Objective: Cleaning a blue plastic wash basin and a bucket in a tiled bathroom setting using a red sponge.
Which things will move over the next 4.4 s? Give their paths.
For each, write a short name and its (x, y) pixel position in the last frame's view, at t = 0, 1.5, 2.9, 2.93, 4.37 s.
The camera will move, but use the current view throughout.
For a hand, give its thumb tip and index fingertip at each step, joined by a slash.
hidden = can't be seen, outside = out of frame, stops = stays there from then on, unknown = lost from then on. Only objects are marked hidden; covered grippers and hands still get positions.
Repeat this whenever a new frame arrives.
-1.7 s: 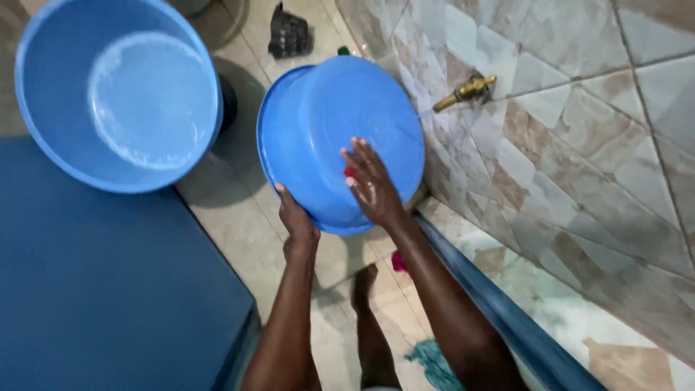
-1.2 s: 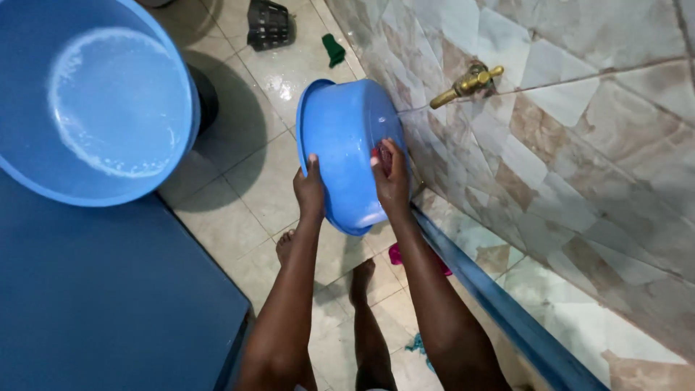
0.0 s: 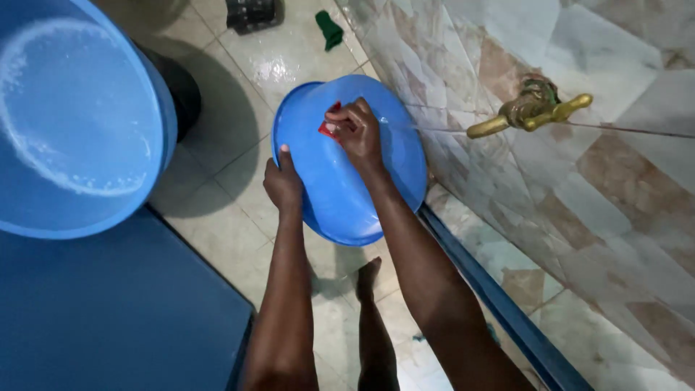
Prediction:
smaller blue plastic basin: (349, 160) (370, 189) (317, 145) (327, 141) (381, 122)
red sponge: (331, 121) (352, 164) hidden hidden hidden
left hand: (284, 146)/(286, 164) (297, 162)/(301, 183) (349, 142)/(332, 147) (351, 143)/(337, 148) (359, 125)/(365, 130)
right hand: (333, 127)/(337, 124) (361, 168)/(351, 154) (351, 192)/(352, 161) (354, 183)/(355, 153) (387, 92)/(388, 84)

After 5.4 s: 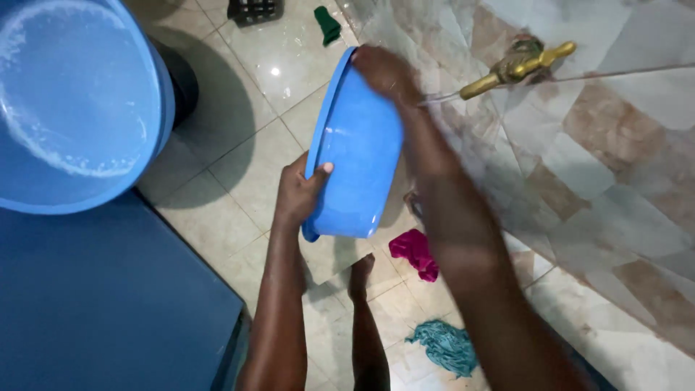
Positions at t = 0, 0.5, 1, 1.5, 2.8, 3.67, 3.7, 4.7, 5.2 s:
smaller blue plastic basin: (354, 147) (309, 156) (323, 159) (314, 129) (293, 132) (294, 156) stops
larger blue basin with white residue ring: (61, 96) (61, 96) (61, 96) (61, 96) (61, 96) (61, 96) (61, 96) (355, 136) (349, 127)
red sponge: hidden (404, 104) (395, 109) (384, 115) (403, 154) (413, 150) (411, 150) (377, 164) (376, 165)
left hand: (330, 163)/(329, 158) (240, 180)/(250, 163) (251, 162)/(262, 147) (350, 154)/(343, 144) (352, 169)/(351, 165) (280, 192)/(283, 195) (249, 194)/(251, 193) (312, 223)/(315, 211) (312, 169)/(310, 172)
right hand: (356, 65)/(357, 64) (387, 75)/(376, 84) (426, 129)/(407, 125) (379, 116)/(379, 119) (390, 148)/(396, 128) (412, 143)/(423, 136) (408, 140)/(415, 134) (349, 164)/(364, 167) (347, 161)/(362, 131)

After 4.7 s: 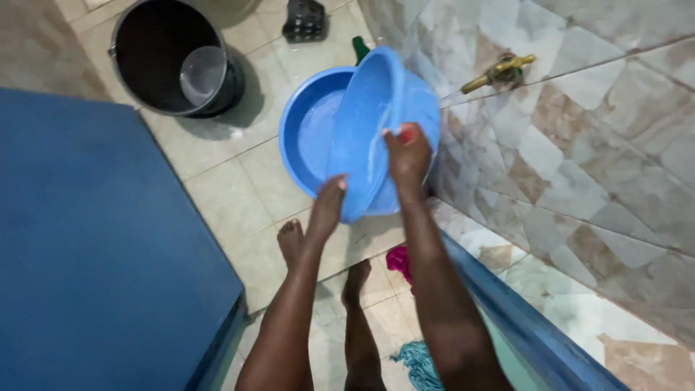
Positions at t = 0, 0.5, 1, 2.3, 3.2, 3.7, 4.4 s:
larger blue basin with white residue ring: (382, 133) (378, 117) (377, 122) (374, 128) (374, 133) (384, 122) (387, 129)
red sponge: (406, 135) (408, 127) (361, 116) (389, 90) (387, 73) (386, 64) (396, 123)
left hand: (343, 187)/(345, 181) (356, 134)/(351, 140) (356, 130)/(356, 133) (374, 135)/(374, 137) (351, 127)/(372, 132) (378, 129)/(373, 129) (375, 139)/(369, 136)
right hand: (385, 132)/(396, 137) (387, 122)/(402, 101) (359, 122)/(366, 104) (387, 106)/(383, 94) (360, 134)/(370, 114) (383, 76)/(385, 66) (386, 129)/(388, 122)

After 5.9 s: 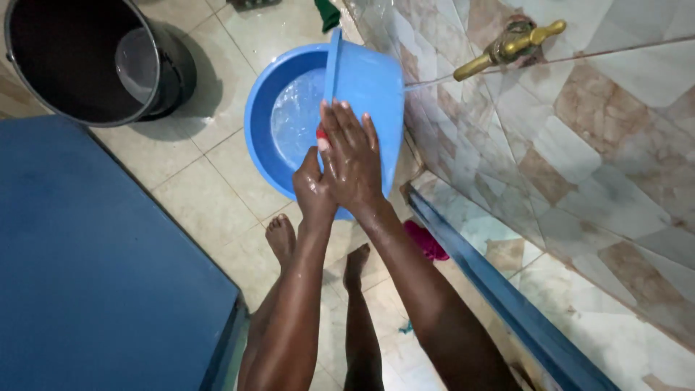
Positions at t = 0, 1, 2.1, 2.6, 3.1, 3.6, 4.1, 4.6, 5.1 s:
larger blue basin with white residue ring: (363, 119) (363, 120) (336, 103) (358, 116) (340, 136) (342, 137) (327, 130) (325, 123) (331, 128)
red sponge: (324, 133) (353, 109) (333, 168) (353, 27) (378, 37) (337, 160) (397, 135) (412, 101) (417, 152)
left hand: (333, 149)/(331, 158) (335, 174)/(323, 178) (305, 129)/(315, 131) (334, 171)/(336, 138) (282, 149)/(290, 147) (259, 158)/(270, 148) (269, 164)/(274, 150) (284, 173)/(296, 158) (263, 189)/(276, 175)
right hand: (333, 127)/(336, 95) (329, 107)/(356, 81) (334, 165)/(320, 136) (338, 37)/(344, 35) (365, 42)/(367, 43) (335, 155)/(330, 124) (391, 133)/(393, 126) (407, 106)/(412, 92) (420, 133)/(425, 130)

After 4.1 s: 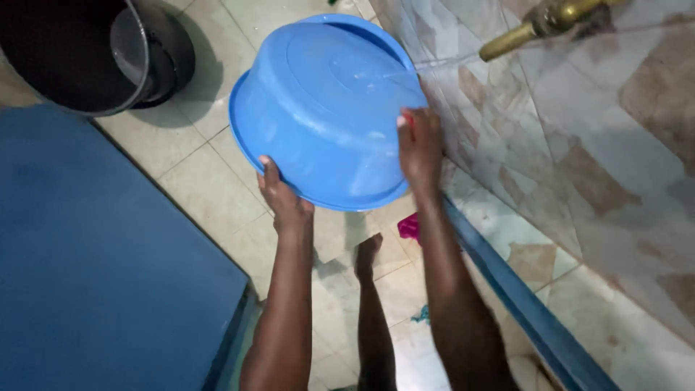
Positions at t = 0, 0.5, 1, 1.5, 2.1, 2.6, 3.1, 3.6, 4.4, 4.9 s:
larger blue basin with white residue ring: (328, 115) (327, 107) (333, 111) (329, 115) (321, 115) (322, 126) (318, 127) (302, 115) (309, 100) (310, 105)
red sponge: (408, 119) (426, 78) (430, 138) (375, 163) (286, 233) (346, 186) (333, 113) (262, 163) (383, 109) (370, 95)
left hand: (263, 155)/(270, 139) (281, 164)/(296, 147) (262, 180)/(277, 165) (286, 191)/(281, 181) (272, 187)/(275, 179) (278, 224)/(276, 208) (284, 227)/(272, 220) (275, 232)/(270, 222) (286, 219)/(281, 212) (287, 219)/(278, 206)
right hand: (401, 117)/(403, 109) (420, 85)/(427, 67) (434, 116)/(441, 113) (343, 175)/(361, 130) (291, 231)/(278, 199) (349, 175)/(353, 167) (350, 128)/(339, 89) (270, 173)/(264, 154) (381, 113)/(394, 104) (372, 102)/(374, 104)

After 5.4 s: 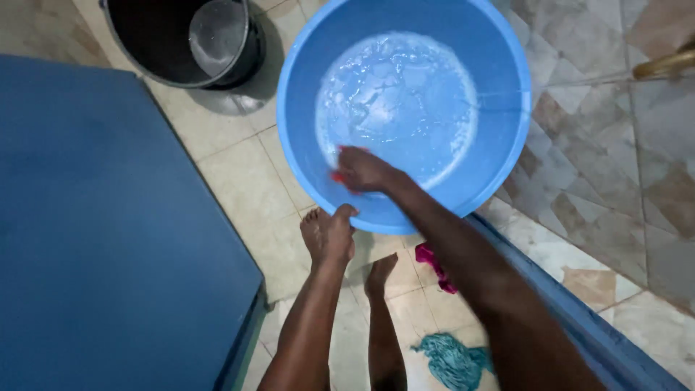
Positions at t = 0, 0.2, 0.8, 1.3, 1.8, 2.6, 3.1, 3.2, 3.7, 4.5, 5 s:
larger blue basin with white residue ring: (404, 109) (410, 113) (411, 115) (409, 107) (416, 104) (407, 107) (392, 95) (391, 91) (398, 98) (418, 131) (400, 119)
red sponge: (343, 166) (463, 96) (413, 86) (310, 152) (444, 54) (437, 122) (422, 128) (397, 162) (448, 111) (413, 66) (421, 47)
left hand: (354, 202)/(353, 199) (357, 206)/(355, 203) (356, 200)/(357, 204) (357, 196)/(344, 183) (354, 202)/(345, 187) (348, 201)/(333, 177) (340, 197)/(323, 170) (344, 193)/(327, 168) (342, 195)/(323, 164) (343, 218)/(335, 193) (329, 216)/(320, 190)
right hand: (345, 174)/(347, 161) (435, 121)/(440, 102) (395, 103)/(393, 95) (304, 157)/(305, 142) (438, 60)/(444, 47) (427, 138)/(445, 121) (419, 134)/(417, 131) (395, 168)/(403, 158) (444, 141)/(438, 124) (392, 110)/(399, 76) (407, 83)/(404, 66)

